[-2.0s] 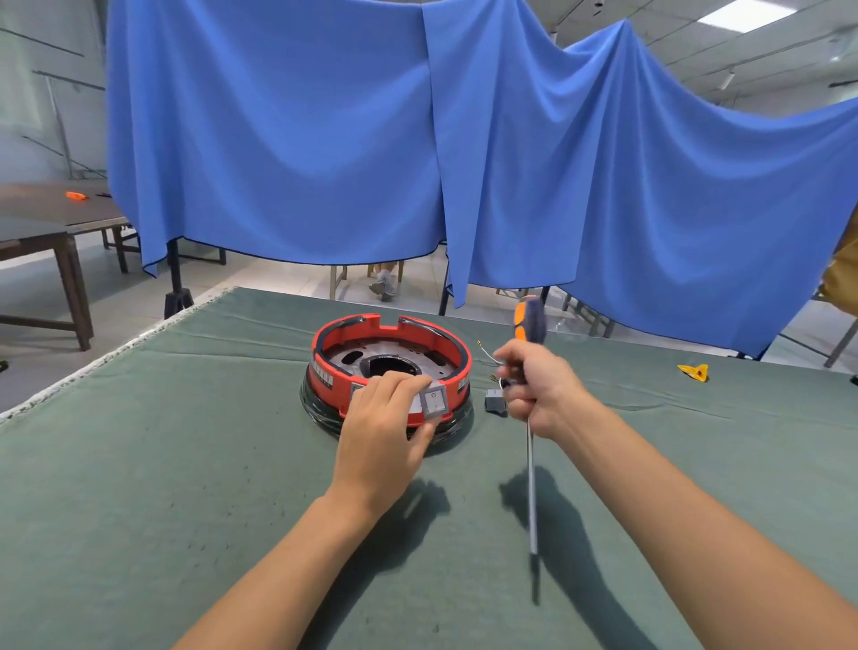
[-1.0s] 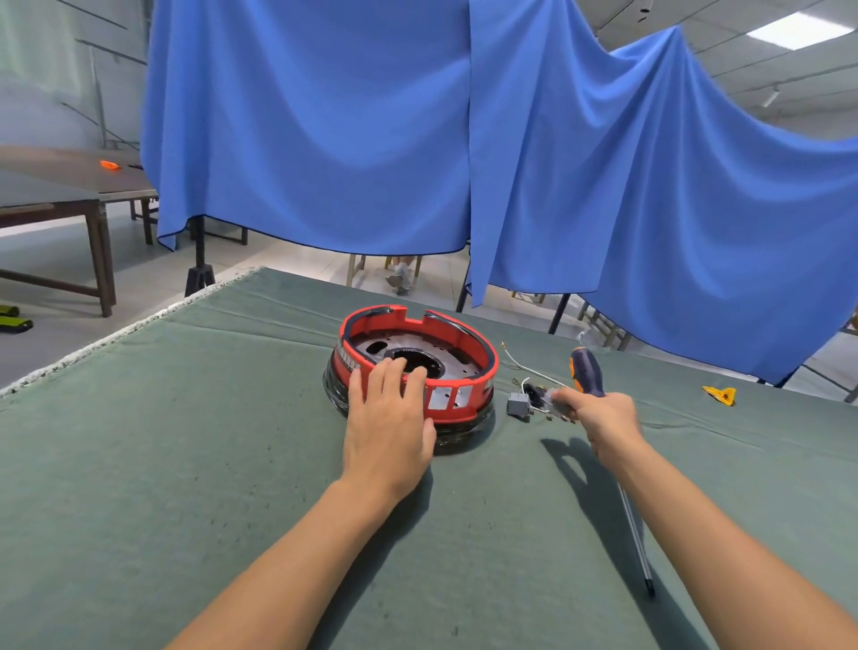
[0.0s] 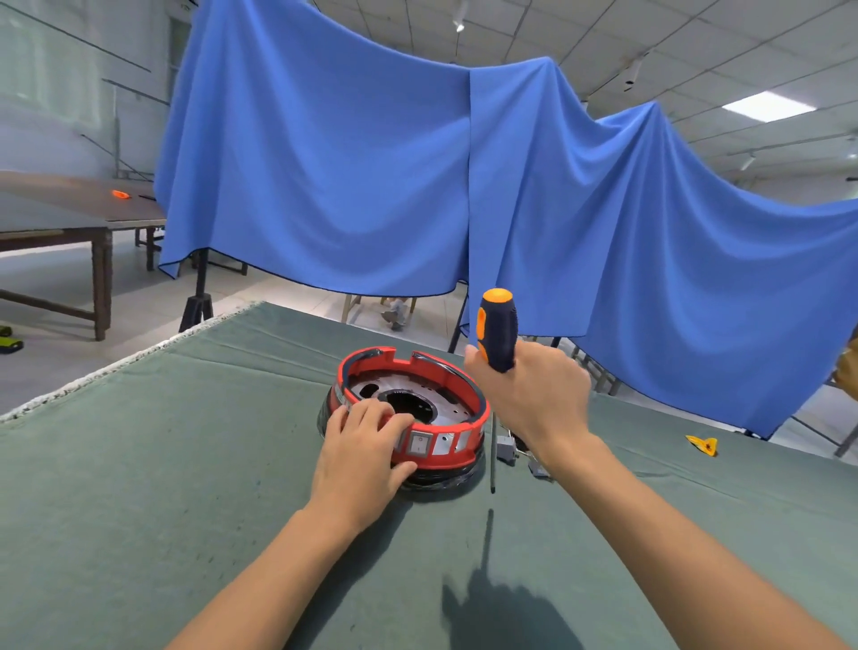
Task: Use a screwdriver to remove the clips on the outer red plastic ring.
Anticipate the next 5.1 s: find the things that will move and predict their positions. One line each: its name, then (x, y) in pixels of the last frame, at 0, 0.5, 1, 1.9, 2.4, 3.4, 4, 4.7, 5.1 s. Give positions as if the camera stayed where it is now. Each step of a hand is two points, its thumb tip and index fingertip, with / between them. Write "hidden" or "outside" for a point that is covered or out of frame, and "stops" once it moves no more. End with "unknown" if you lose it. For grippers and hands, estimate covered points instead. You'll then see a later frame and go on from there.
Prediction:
black and orange screwdriver: (496, 373) (499, 312) (495, 315) (505, 329) (473, 291) (522, 308) (505, 316) (466, 287) (459, 291)
left hand: (414, 465)/(410, 418) (423, 461)/(424, 404) (423, 457)/(424, 406) (420, 457)/(421, 405) (424, 457)/(422, 406) (423, 460)/(419, 407) (422, 459)/(412, 412) stops
right hand: (473, 342)/(515, 385) (482, 297)/(519, 323) (477, 299)/(507, 334) (485, 306)/(505, 345) (463, 269)/(481, 297) (510, 285)/(522, 318) (494, 292)/(510, 327) (456, 262)/(470, 289) (451, 263)/(462, 286)

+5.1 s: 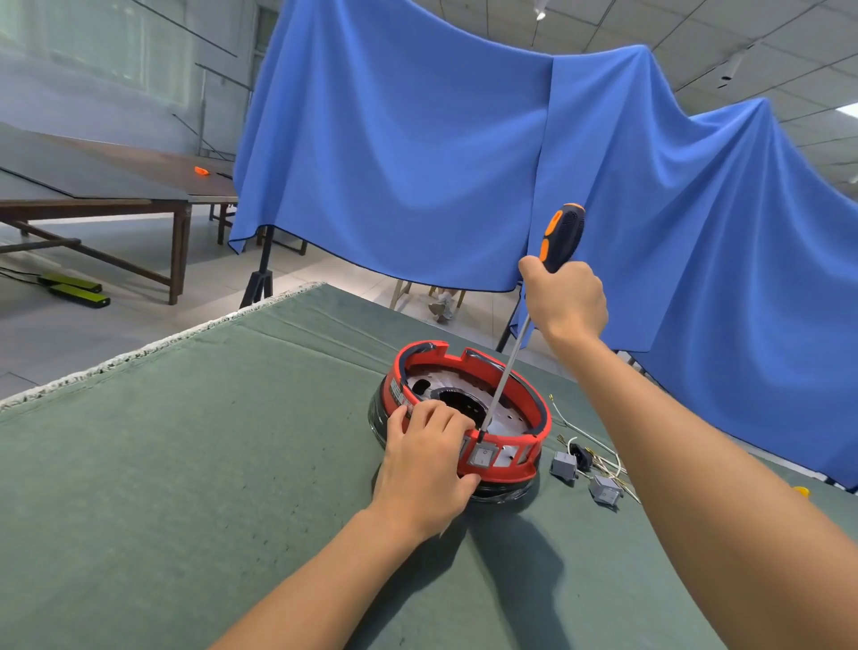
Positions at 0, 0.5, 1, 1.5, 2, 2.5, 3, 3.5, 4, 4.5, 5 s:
black and orange screwdriver: (539, 292) (521, 295) (611, 291) (615, 323) (591, 352) (639, 338) (654, 449) (591, 460) (624, 475) (608, 490) (581, 461)
left hand: (482, 465)/(475, 418) (480, 466)/(472, 421) (483, 471)/(482, 418) (484, 471)/(481, 416) (484, 470)/(482, 416) (480, 468)/(478, 417) (488, 474)/(480, 419) (485, 474)/(478, 426) (484, 474)/(475, 424) (474, 483)/(468, 434) (479, 482)/(472, 435)
right hand: (533, 262)/(543, 288) (509, 270)/(522, 292) (601, 267)/(603, 300) (608, 293)/(614, 331) (585, 317)/(589, 356) (642, 311)/(625, 342) (682, 426)/(655, 439) (607, 439)/(600, 452) (646, 461)/(627, 471) (632, 482)/(609, 494) (606, 449)/(586, 457)

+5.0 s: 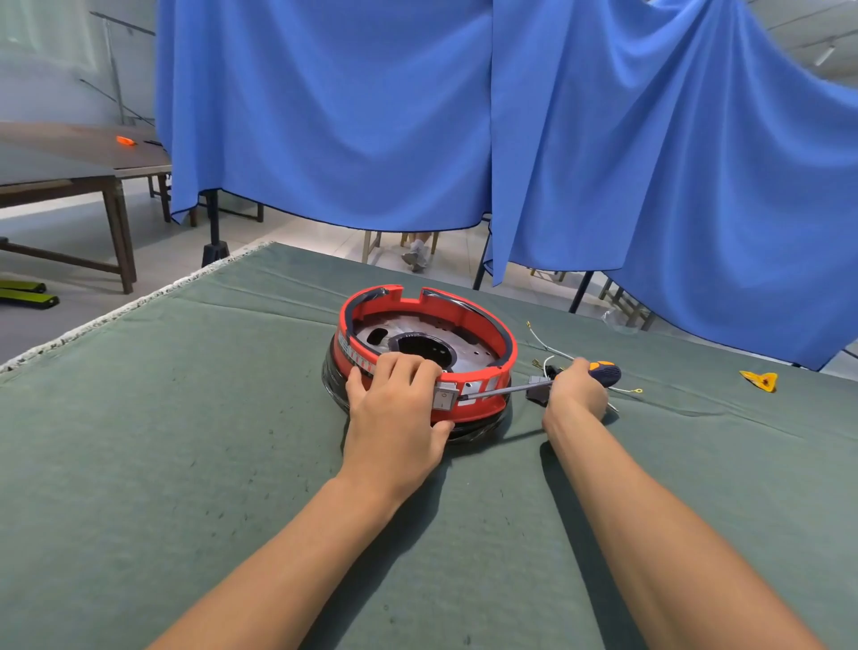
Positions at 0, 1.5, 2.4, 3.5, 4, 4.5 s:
black and orange screwdriver: (556, 382) (568, 391) (600, 415) (561, 391) (576, 409) (556, 397)
right hand: (580, 366)/(562, 377) (600, 374)/(577, 394) (640, 401)/(599, 416) (574, 375)/(553, 392) (597, 390)/(568, 405) (580, 380)/(552, 400)

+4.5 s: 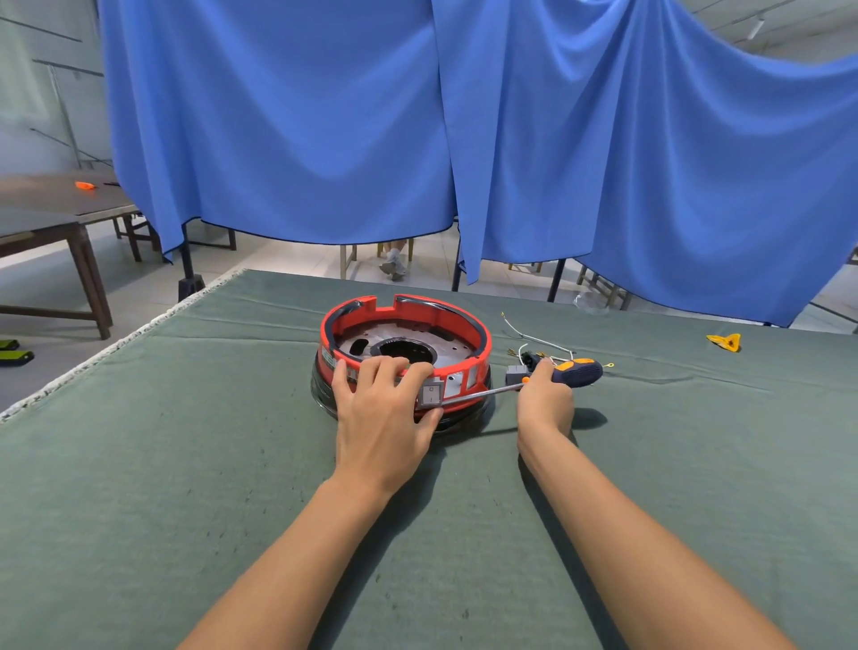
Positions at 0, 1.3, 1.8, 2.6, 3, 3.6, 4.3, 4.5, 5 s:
black and orange screwdriver: (534, 382) (533, 357) (542, 372) (577, 351) (593, 328) (571, 327) (584, 321) (583, 320) (545, 258)
small gray square clip: (430, 393) (450, 386) (509, 359) (540, 398) stops
left hand: (433, 413)/(425, 373) (454, 388)/(437, 361) (431, 412)/(427, 355) (412, 398)/(400, 363) (423, 415)/(419, 380) (433, 395)/(422, 350) (430, 390)/(423, 351) (437, 392)/(426, 355) (448, 392)/(428, 365)
right hand: (553, 363)/(531, 386) (502, 353)/(512, 341) (493, 377)/(521, 356) (555, 333)/(553, 331) (585, 293)/(569, 304) (564, 291)/(540, 320) (586, 284)/(561, 309) (583, 283)/(558, 309) (532, 228)/(529, 270)

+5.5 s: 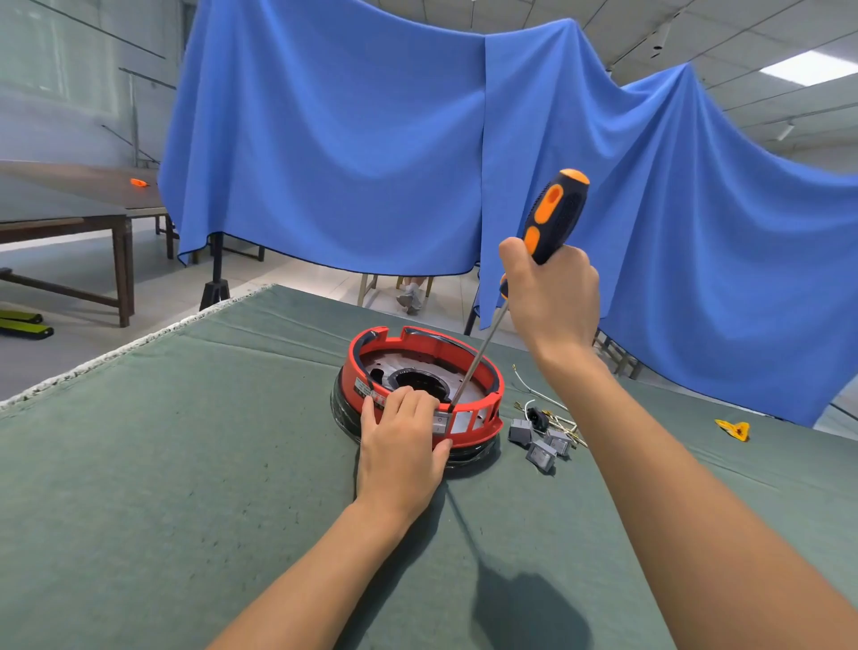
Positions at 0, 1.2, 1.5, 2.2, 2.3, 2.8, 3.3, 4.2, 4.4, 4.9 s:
black and orange screwdriver: (524, 271) (552, 301) (571, 297) (532, 294) (527, 291) (437, 285) (476, 261) (491, 270) (484, 266) (442, 261)
left hand: (451, 436)/(438, 401) (444, 442)/(435, 402) (445, 443)/(427, 387) (435, 441)/(426, 388) (436, 439)/(427, 389) (438, 439)/(425, 398) (436, 438)/(427, 394) stops
right hand: (511, 243)/(512, 280) (555, 276)/(538, 303) (574, 258)/(550, 300) (525, 257)/(517, 302) (519, 253)/(518, 299) (426, 265)/(443, 290) (461, 240)/(485, 276) (478, 247)/(498, 284) (475, 243)/(487, 272) (430, 236)/(450, 257)

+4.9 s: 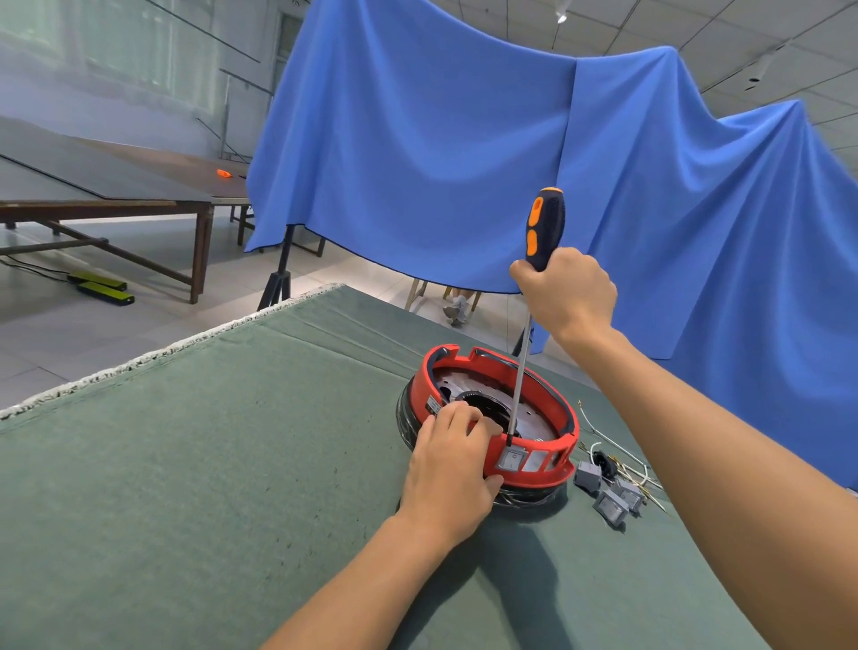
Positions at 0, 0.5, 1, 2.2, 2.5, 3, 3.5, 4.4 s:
black and orange screwdriver: (535, 288) (494, 296) (687, 371) (705, 515) (698, 511) (703, 520) (698, 526) (646, 493)
round black base with red plastic ring: (491, 422) (491, 422) (493, 425) (505, 428) (506, 431) (503, 428) (498, 426) (493, 422)
left hand: (505, 470)/(497, 419) (502, 467)/(498, 418) (497, 469)/(499, 423) (496, 489)/(509, 439) (500, 487)/(510, 437) (504, 492)/(512, 437) stops
right hand: (526, 261)/(545, 286) (480, 269)/(500, 283) (704, 336)/(674, 368) (736, 504)/(704, 503) (732, 501)/(703, 502) (738, 511)/(715, 516) (734, 519)/(708, 523) (668, 482)/(646, 491)

